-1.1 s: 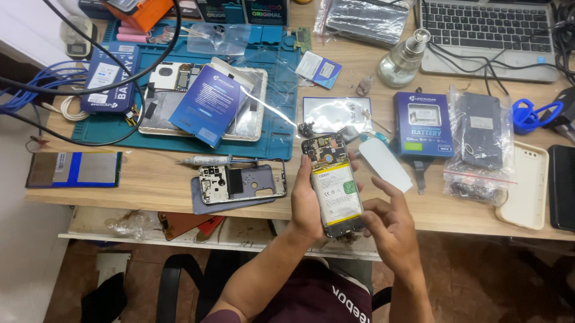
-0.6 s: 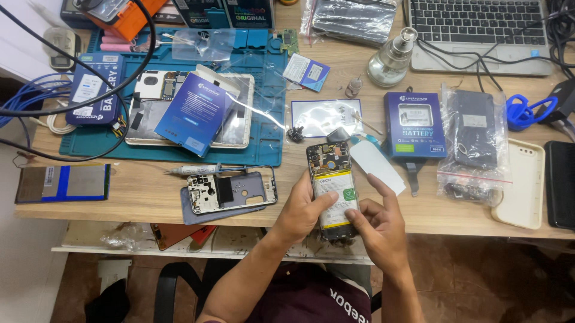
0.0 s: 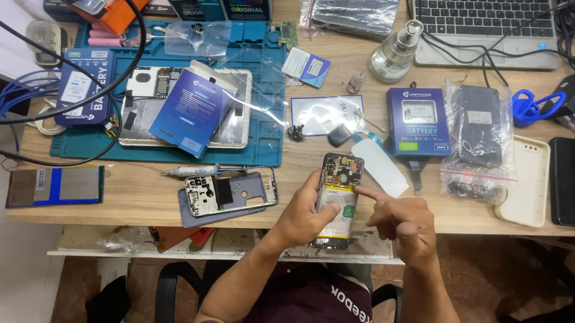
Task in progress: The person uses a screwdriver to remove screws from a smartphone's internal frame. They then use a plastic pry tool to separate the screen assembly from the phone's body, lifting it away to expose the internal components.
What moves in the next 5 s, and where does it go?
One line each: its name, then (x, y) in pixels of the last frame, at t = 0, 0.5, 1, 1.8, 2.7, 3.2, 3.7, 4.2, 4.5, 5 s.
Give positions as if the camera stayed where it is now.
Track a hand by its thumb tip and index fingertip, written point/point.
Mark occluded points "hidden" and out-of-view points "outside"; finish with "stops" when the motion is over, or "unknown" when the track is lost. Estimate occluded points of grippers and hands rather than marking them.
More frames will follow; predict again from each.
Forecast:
opened smartphone with exposed battery: (337, 201) (337, 202) (338, 204) (337, 207) (336, 208) (334, 209) (327, 196) stops
left hand: (340, 210)/(342, 184) (338, 212)/(344, 185) (339, 214)/(345, 189) (337, 218)/(344, 188) (339, 219)/(345, 190) (337, 219)/(342, 190) (328, 202)/(326, 178) stops
right hand: (414, 234)/(372, 236) (422, 235)/(370, 232) (443, 226)/(372, 228) (389, 220)/(371, 204) (358, 203)/(357, 197) (356, 201)/(357, 201) (352, 208)/(351, 199) (349, 194)/(345, 175) (348, 193)/(343, 181) (335, 221)/(340, 201)

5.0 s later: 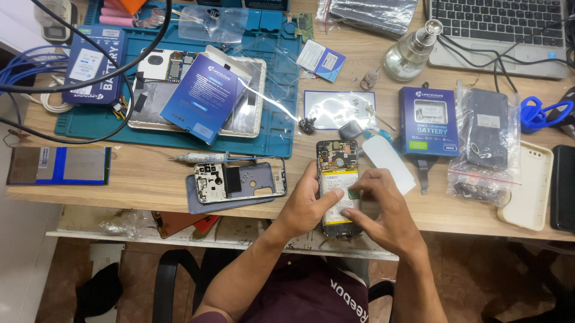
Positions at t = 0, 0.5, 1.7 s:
opened smartphone with exposed battery: (339, 188) (342, 191) (332, 179)
left hand: (343, 196)/(341, 170) (346, 198)/(344, 171) (328, 185)/(332, 168)
right hand: (346, 213)/(353, 193) (343, 216)/(356, 206) (372, 179)/(369, 180)

